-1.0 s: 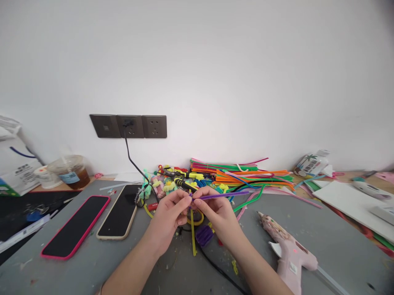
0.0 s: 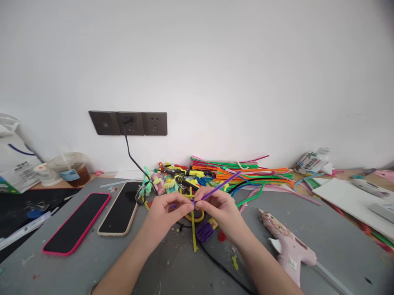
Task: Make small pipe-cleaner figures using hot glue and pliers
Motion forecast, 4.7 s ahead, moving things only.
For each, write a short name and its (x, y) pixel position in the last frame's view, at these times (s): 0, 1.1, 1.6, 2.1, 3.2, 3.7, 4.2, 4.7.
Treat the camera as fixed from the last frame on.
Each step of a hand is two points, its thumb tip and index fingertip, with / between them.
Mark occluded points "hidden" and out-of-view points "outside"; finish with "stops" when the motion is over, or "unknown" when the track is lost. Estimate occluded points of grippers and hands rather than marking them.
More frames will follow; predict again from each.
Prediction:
purple pipe cleaner: (212, 191) (210, 191) (207, 192) (208, 195) (209, 188) (209, 189) (209, 193) (212, 212)
left hand: (194, 206)/(190, 214) (187, 198)/(189, 201) (188, 196)/(187, 208) (189, 197)/(185, 207) (192, 202)/(191, 211) (190, 203)/(190, 210) (190, 200)/(189, 204) (190, 196)/(187, 202)

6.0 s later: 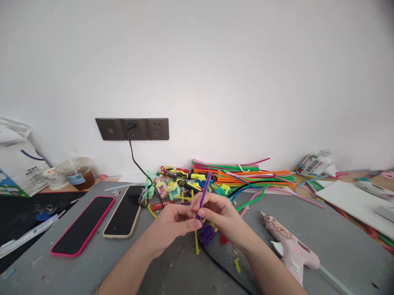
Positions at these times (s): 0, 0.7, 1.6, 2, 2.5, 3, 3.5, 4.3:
purple pipe cleaner: (204, 197) (204, 196) (205, 199) (202, 198) (202, 203) (200, 208) stops
left hand: (206, 221)/(195, 230) (198, 208)/(194, 218) (201, 215)/(192, 225) (196, 213)/(193, 218) (198, 210)/(194, 216) (199, 210)/(194, 208) (192, 205)/(186, 212) (192, 205)/(187, 210)
right hand: (197, 210)/(196, 213) (194, 202)/(196, 204) (198, 206)/(198, 206) (192, 207)/(195, 209) (197, 203)/(199, 208) (195, 210)/(199, 217) (193, 210)/(194, 214) (193, 209)/(196, 212)

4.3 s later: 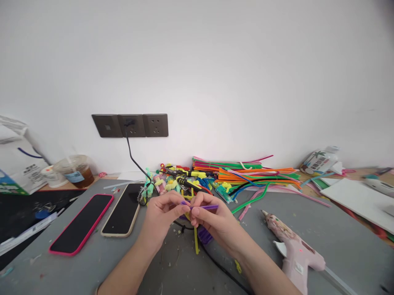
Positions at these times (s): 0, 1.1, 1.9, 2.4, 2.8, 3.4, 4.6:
purple pipe cleaner: (197, 207) (197, 204) (199, 203) (197, 200) (192, 200) (194, 203) (195, 204)
left hand: (190, 205)/(186, 210) (196, 210)/(199, 211) (197, 212)/(200, 216) (196, 204)/(192, 200) (188, 197)/(186, 194) (190, 197)/(188, 207) (198, 208)/(199, 206)
right hand: (192, 209)/(195, 212) (197, 200)/(200, 206) (197, 198)/(201, 206) (198, 196)/(199, 199) (194, 202)/(195, 204) (193, 205)/(197, 207) (195, 199)/(199, 205)

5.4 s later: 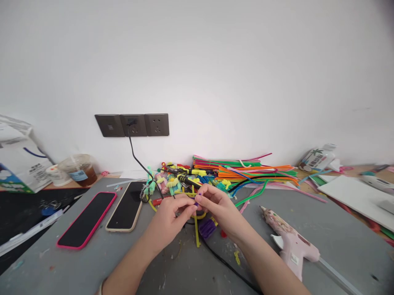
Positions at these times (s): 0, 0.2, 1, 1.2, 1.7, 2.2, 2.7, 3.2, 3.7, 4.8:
purple pipe cleaner: (197, 204) (198, 203) (197, 205) (196, 205) (192, 199) (193, 200) (192, 198) (189, 202) (172, 192) (187, 196)
left hand: (196, 205)/(198, 217) (197, 205)/(200, 215) (200, 208)/(198, 209) (200, 206)/(198, 207) (195, 197)/(192, 200) (192, 195)/(187, 196) (191, 199)/(190, 201) (192, 203)/(194, 204) (175, 189)/(176, 193) (189, 197)/(190, 199)
right hand: (195, 195)/(199, 200) (196, 196)/(200, 199) (193, 195)/(201, 200) (195, 194)/(200, 200) (196, 195)/(199, 202) (191, 202)/(195, 205) (195, 196)/(196, 203) (192, 200)/(197, 208) (202, 191)/(200, 195) (229, 174)/(221, 174)

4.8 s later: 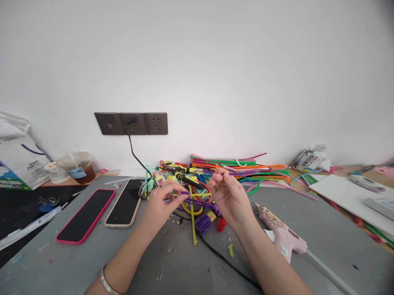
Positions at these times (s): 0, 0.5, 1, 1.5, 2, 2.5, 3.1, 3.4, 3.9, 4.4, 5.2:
purple pipe cleaner: (184, 193) (187, 194) (186, 191) (186, 193) hidden hidden hidden hidden (187, 228) stops
purple pipe cleaner: hidden (210, 185) (210, 186) (213, 183) (217, 187) (213, 183) (211, 184) (211, 183) (217, 190) (201, 181) (211, 198)
left hand: (186, 194)/(187, 195) (191, 198)/(188, 196) (190, 195)/(187, 191) (188, 192)/(187, 194) (194, 198)/(191, 202) (196, 202)/(192, 206) (198, 208)/(191, 208) (198, 219)/(191, 220) (192, 192)/(188, 197) (200, 209)/(191, 218) (191, 193)/(189, 192)
right hand: (224, 171)/(217, 171) (219, 172)/(215, 186) (214, 174)/(211, 189) (206, 181)/(202, 186) (195, 198)/(196, 201) (195, 200)/(196, 206) (195, 208)/(198, 210) (201, 195)/(200, 199) (191, 198)/(193, 199) (193, 198)/(198, 203) (191, 196)/(196, 198)

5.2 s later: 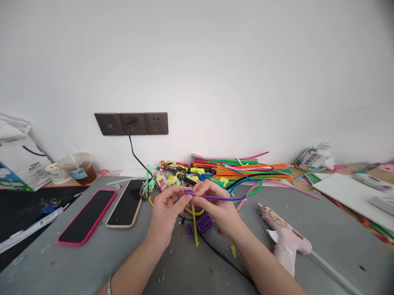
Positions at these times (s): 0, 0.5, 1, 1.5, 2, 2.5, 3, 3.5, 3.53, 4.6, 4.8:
purple pipe cleaner: (213, 198) (214, 200) (215, 190) (207, 189) (202, 183) (212, 203) (201, 214) (208, 206) (208, 203) (206, 199) (204, 190)
left hand: (192, 193)/(190, 193) (191, 192)/(190, 195) (195, 194)/(190, 205) (203, 211)/(198, 220) (192, 202)/(195, 208) (194, 191)/(194, 203) (188, 191)/(187, 197) (190, 194)/(187, 202) (190, 194)/(187, 203) (204, 220)/(199, 227) (200, 207)/(197, 213)
right hand: (193, 197)/(198, 199) (191, 200)/(196, 203) (197, 197)/(198, 200) (194, 204)/(199, 206) (191, 196)/(199, 199) (200, 193)/(199, 199) (195, 200)/(188, 204) (197, 201)/(191, 202) (198, 201)/(192, 201) (195, 210)/(196, 212) (196, 199)/(201, 201)

